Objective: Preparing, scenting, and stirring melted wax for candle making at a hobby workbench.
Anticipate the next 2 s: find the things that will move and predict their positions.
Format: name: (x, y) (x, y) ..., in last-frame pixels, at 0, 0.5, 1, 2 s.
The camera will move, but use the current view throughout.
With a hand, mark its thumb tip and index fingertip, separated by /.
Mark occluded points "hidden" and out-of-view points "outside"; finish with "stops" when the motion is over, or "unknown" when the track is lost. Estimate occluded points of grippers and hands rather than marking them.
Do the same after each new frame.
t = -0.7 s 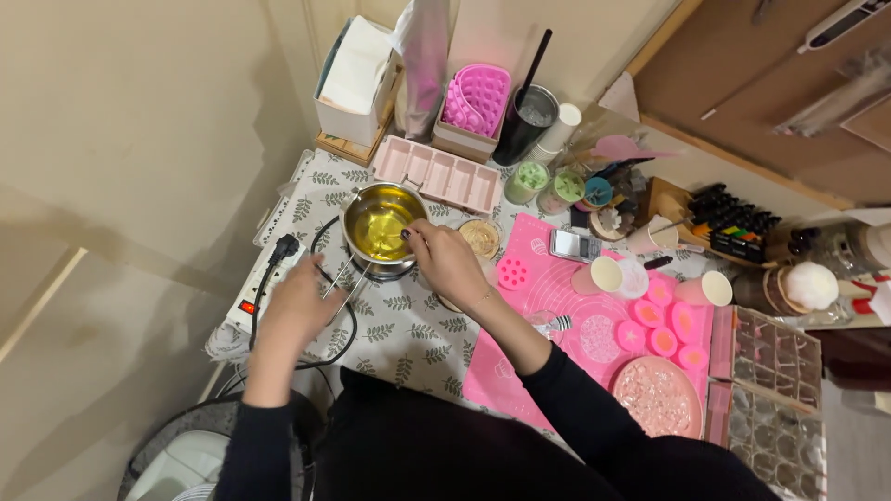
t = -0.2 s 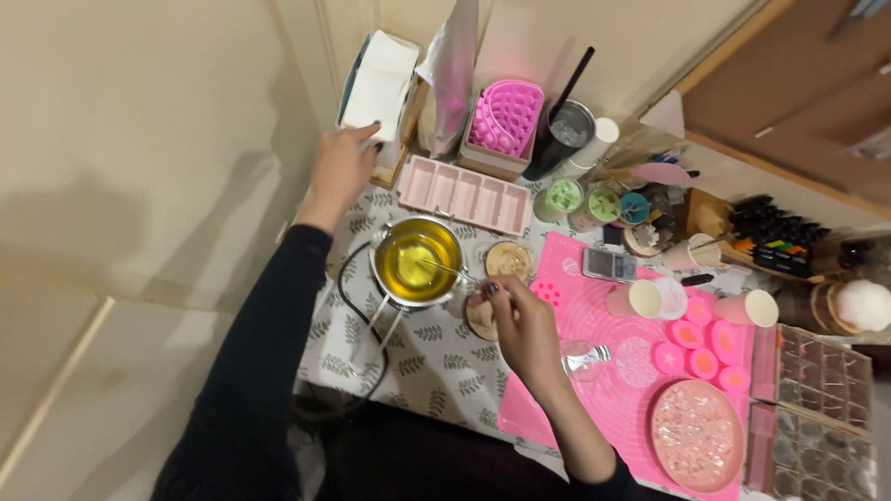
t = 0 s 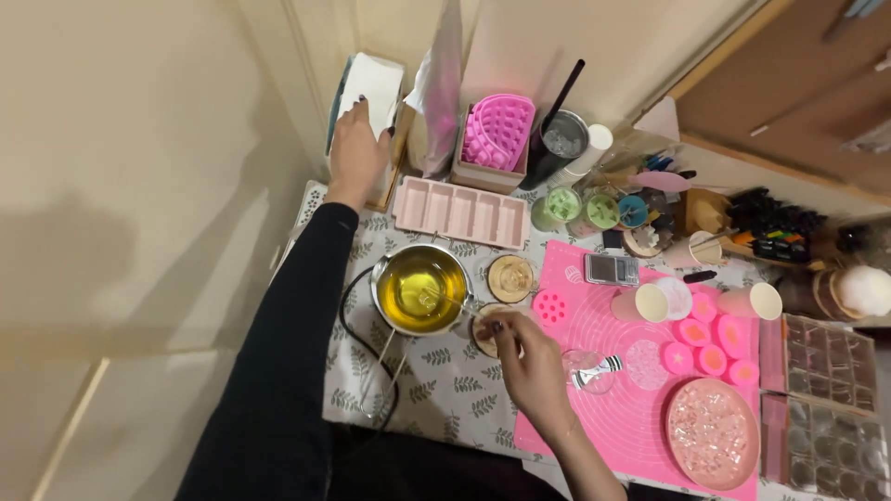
white paper tissue: (373, 88) (371, 107) (317, 87) (263, 331)
thin metal stirring spoon: (454, 302) (454, 313) (453, 302) (479, 315)
left hand: (387, 134)/(368, 101) (357, 112)/(353, 112) (269, 49)/(277, 56) (238, 383)/(245, 361)
right hand: (499, 325)/(488, 322) (480, 336)/(471, 333) (485, 331)/(477, 328) (513, 334)/(504, 332)

